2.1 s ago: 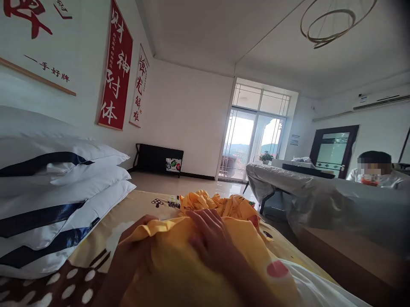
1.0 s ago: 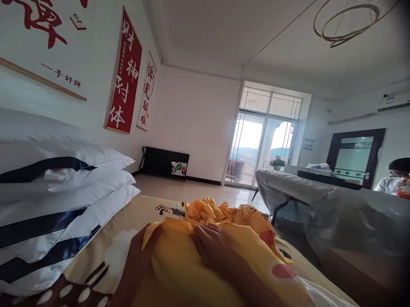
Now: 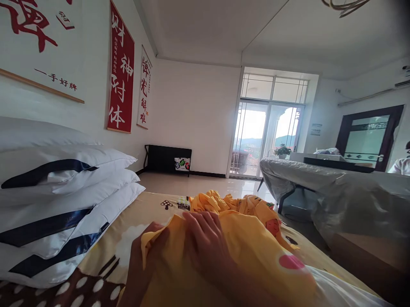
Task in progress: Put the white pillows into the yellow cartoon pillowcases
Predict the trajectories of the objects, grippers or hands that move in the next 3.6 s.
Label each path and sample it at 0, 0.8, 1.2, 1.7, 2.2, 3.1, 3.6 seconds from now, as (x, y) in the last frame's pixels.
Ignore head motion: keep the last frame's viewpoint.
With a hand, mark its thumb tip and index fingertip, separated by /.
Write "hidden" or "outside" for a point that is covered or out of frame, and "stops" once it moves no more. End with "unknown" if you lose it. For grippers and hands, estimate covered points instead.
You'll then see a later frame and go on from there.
white pillow: (343, 292) (348, 298) (340, 297) (340, 299) (340, 302) (335, 302) (337, 296)
left hand: (168, 226)/(167, 239) (152, 223)/(154, 224) (155, 236)/(156, 231) (156, 239)/(161, 229) (157, 247)/(164, 242) (129, 237)/(142, 237) (154, 237)/(158, 234)
right hand: (190, 230)/(182, 219) (171, 230)/(170, 221) (172, 225)/(160, 229) (173, 223)/(165, 226) (178, 255)/(168, 258) (171, 229)/(166, 233) (170, 226)/(161, 225)

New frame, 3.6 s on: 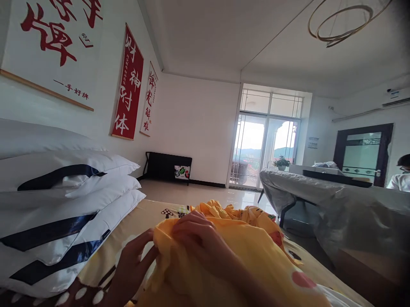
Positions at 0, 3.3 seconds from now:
yellow cartoon pillowcase: (224, 264) (205, 225)
white pillow: (338, 298) outside
left hand: (164, 244)/(167, 241) (185, 141)/(173, 159)
right hand: (181, 232)/(173, 231) (314, 211)/(312, 212)

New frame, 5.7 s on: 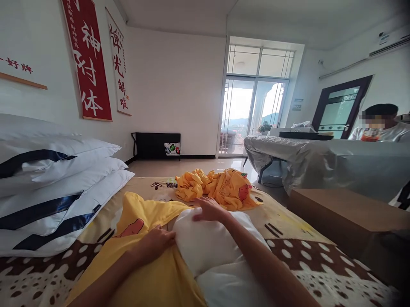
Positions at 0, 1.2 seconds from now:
yellow cartoon pillowcase: (146, 247) (151, 228)
left hand: (173, 240)/(172, 246) (190, 231)/(196, 228)

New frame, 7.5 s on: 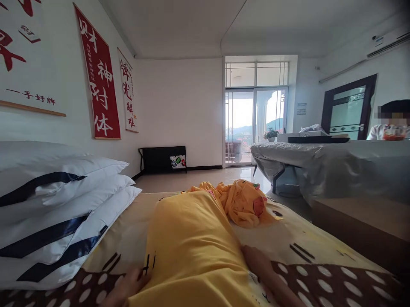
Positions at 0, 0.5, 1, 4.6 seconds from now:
yellow cartoon pillowcase: (191, 252) (191, 256) (189, 252) (190, 232)

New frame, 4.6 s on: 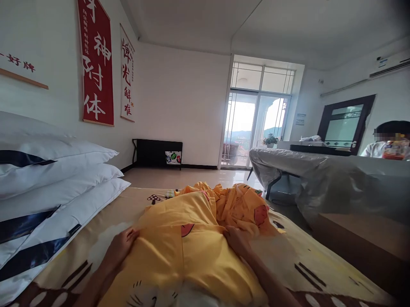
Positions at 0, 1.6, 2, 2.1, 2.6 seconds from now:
yellow cartoon pillowcase: (183, 243) outside stops
white pillow: hidden outside outside outside (193, 294)

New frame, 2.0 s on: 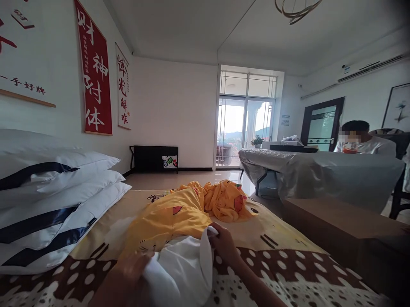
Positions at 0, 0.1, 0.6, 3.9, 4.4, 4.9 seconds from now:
yellow cartoon pillowcase: (170, 218) (170, 218) (170, 218) (176, 211) stops
white pillow: (181, 271) (177, 247) (182, 245) hidden hidden (182, 246)
left hand: (141, 273)/(154, 259) (155, 221)/(161, 219) (176, 231)/(179, 235) (174, 246)/(180, 234) (173, 247)/(175, 227) (171, 236)/(175, 230)
right hand: (210, 235)/(210, 236) (198, 218)/(200, 224) (181, 226)/(179, 231) unknown

